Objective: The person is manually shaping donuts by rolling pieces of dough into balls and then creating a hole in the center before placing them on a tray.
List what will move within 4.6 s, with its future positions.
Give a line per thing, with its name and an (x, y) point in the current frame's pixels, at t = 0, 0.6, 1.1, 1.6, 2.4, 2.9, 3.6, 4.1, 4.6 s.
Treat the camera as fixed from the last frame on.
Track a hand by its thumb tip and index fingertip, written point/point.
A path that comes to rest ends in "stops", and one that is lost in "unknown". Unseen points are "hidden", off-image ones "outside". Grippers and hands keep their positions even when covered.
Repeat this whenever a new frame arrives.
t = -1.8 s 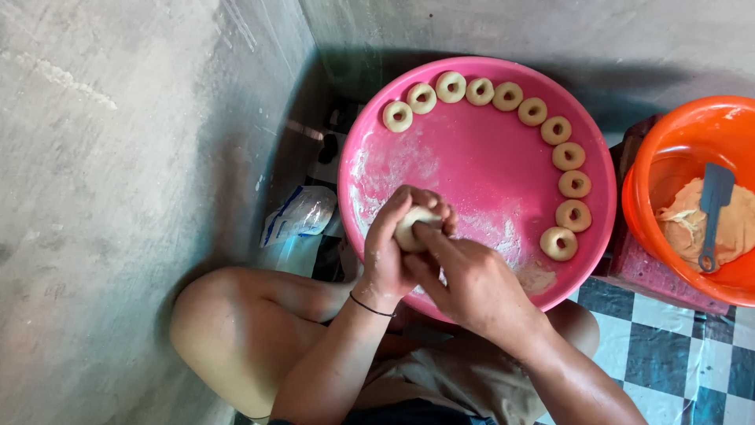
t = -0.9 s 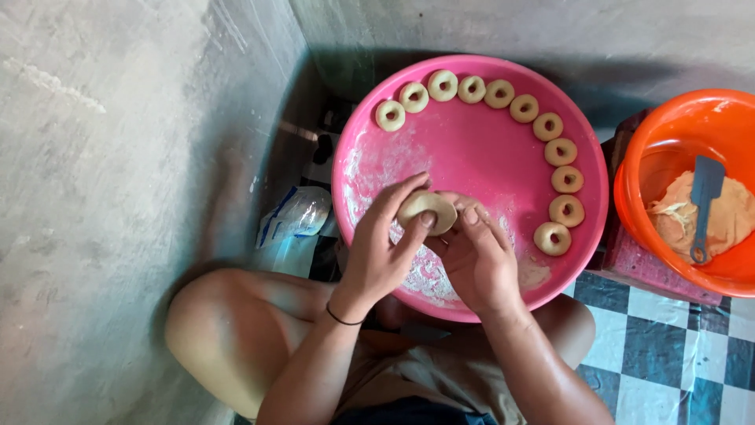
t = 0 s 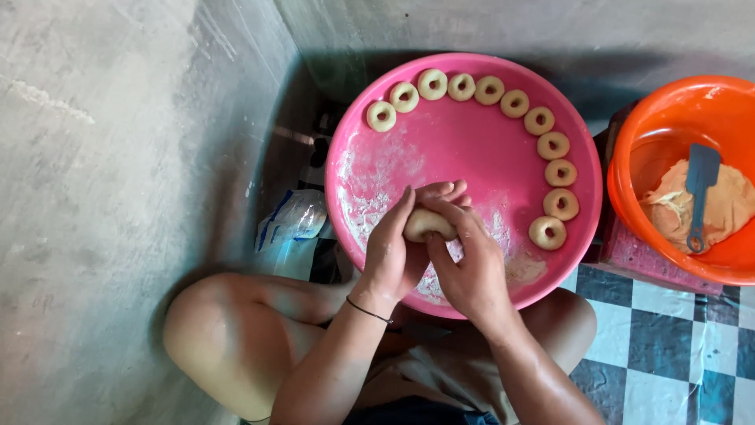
dough ring: (429, 226) (425, 238) (408, 223) (414, 226) (423, 222) (430, 233) (451, 235) (467, 229) (457, 196)
left hand: (408, 185)/(447, 179) (407, 200)/(441, 187) (395, 196)/(423, 172) (405, 189)/(445, 171) (404, 187)/(436, 164) (418, 201)/(432, 159) (480, 274)/(457, 194) (494, 278)/(467, 192) (491, 259)/(438, 146)
right hand: (424, 238)/(429, 199) (430, 237)/(418, 207) (412, 248)/(425, 194) (421, 239)/(428, 194) (409, 243)/(422, 223) (423, 236)/(429, 199) (505, 225)/(477, 196) (523, 229)/(470, 199) (533, 202)/(462, 160)

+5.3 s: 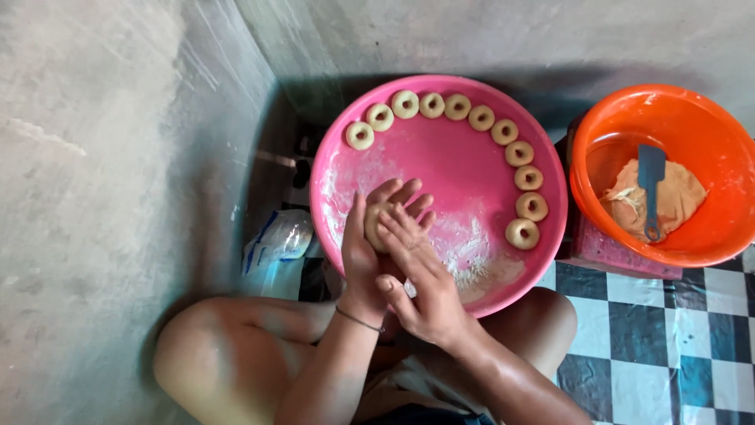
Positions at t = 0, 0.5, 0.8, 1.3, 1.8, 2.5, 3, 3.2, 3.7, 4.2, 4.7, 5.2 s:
dough ring: (383, 226) (409, 225) (409, 226) (405, 223) (421, 235) (456, 131) stops
left hand: (354, 195)/(393, 178) (391, 191)/(425, 183) (390, 191)/(425, 188) (385, 189)/(418, 190) (404, 184)/(430, 180) (408, 224)/(420, 217) (376, 200)/(414, 186) (346, 197)/(388, 169) (410, 250)/(460, 232) (366, 262)/(438, 232) (363, 277)/(422, 252) (427, 299)/(483, 295)
right hand: (376, 279)/(378, 229) (405, 252)/(405, 233) (406, 253)/(406, 229) (412, 255)/(414, 220) (416, 246)/(420, 218) (455, 126)/(465, 119) (406, 217)/(402, 184) (389, 298)/(390, 244) (415, 265)/(453, 214) (359, 385)/(374, 312) (372, 389)/(388, 317) (443, 314)/(467, 269)

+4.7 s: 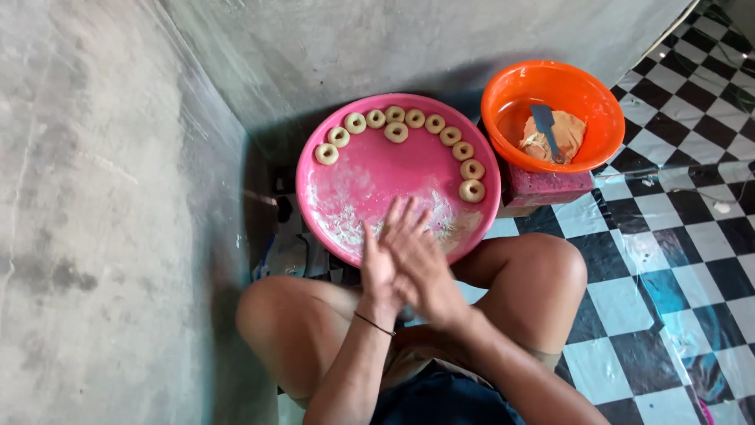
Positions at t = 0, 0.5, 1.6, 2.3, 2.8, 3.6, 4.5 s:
small piece of dough: hidden hidden hidden (539, 134) (559, 130) (487, 128) hidden
left hand: (360, 222)/(398, 194) (411, 221)/(452, 212) (548, 168)/(542, 151) (556, 161)/(538, 155) (560, 164)/(539, 161) (473, 107)/(487, 109) (526, 97)/(520, 102)
right hand: (388, 284)/(385, 237) (426, 229)/(433, 193) (518, 138)/(506, 134) (545, 126)/(527, 123) (561, 115)/(554, 113) (482, 134)/(469, 107) (486, 173)/(485, 168)

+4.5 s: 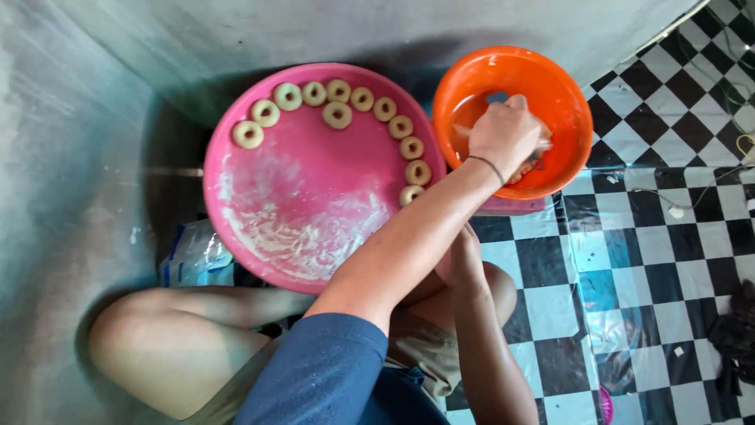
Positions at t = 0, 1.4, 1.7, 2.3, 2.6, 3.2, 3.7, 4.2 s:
small piece of dough: hidden hidden (335, 207) (315, 219) (344, 226) (342, 215) (349, 220) (350, 199)
left hand: (530, 126)/(522, 130) (336, 234)/(338, 215) (315, 247)/(295, 231) (324, 240)/(313, 227) (319, 244)/(309, 231) (309, 255)/(296, 236) (349, 224)/(345, 215) (336, 198)/(339, 189)
right hand: (462, 207)/(463, 200) (317, 239)/(308, 212) (340, 229)/(328, 217) (322, 222)/(309, 206) (352, 236)/(344, 222) (351, 213)/(353, 196) (356, 230)/(360, 207) (370, 197)/(370, 180)

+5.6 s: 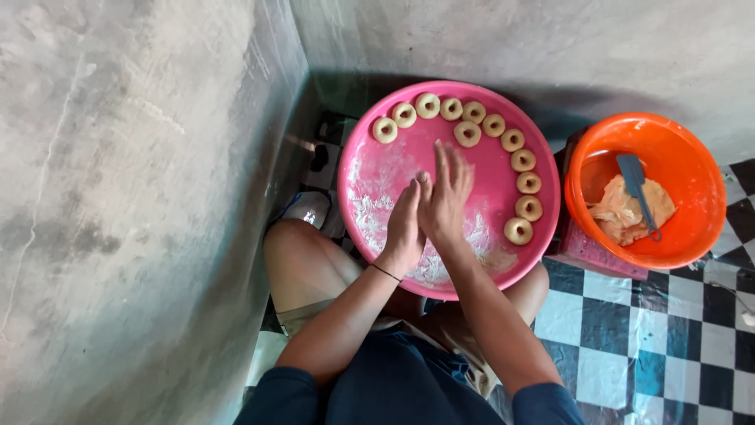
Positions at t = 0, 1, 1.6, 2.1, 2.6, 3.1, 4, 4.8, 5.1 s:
small piece of dough: hidden hidden hidden hidden (433, 209) (411, 198) (440, 193) hidden hidden
left hand: (411, 183)/(427, 184) (415, 184)/(440, 176) (373, 178)/(414, 158) (437, 191)/(438, 180) (428, 202)/(430, 197) (402, 168)/(417, 175) (433, 187)/(455, 169) (379, 183)/(415, 168) (416, 188)/(440, 178)
right hand: (423, 172)/(436, 142) (432, 161)/(459, 132) (385, 230)/(392, 189) (443, 168)/(461, 140) (448, 209)/(450, 194) (408, 240)/(395, 219) (453, 151)/(485, 121) (381, 261)/(396, 211) (433, 173)/(453, 141)

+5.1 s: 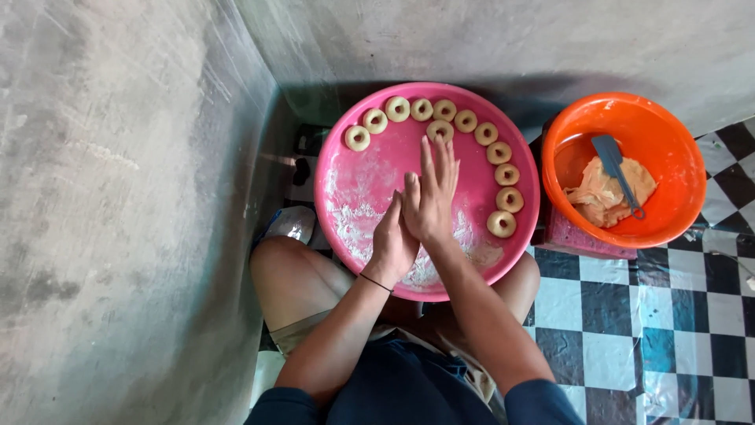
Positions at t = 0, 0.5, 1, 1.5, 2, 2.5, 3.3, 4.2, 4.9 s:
small piece of dough: hidden (413, 244) (409, 232) (405, 219) (403, 211) (402, 204) hidden hidden (429, 207)
left hand: (391, 191)/(416, 178) (401, 204)/(420, 203) (380, 187)/(419, 172) (384, 180)/(410, 188) (371, 177)/(413, 156) (379, 177)/(407, 175) (407, 193)/(436, 179) (391, 184)/(428, 173) (404, 199)/(419, 185)
right hand: (407, 174)/(422, 140) (362, 204)/(361, 181) (388, 218)/(398, 181) (402, 174)/(399, 145) (386, 240)/(399, 193) (433, 152)/(430, 119) (432, 165)/(457, 132) (407, 215)/(422, 176) (426, 219)/(438, 194)

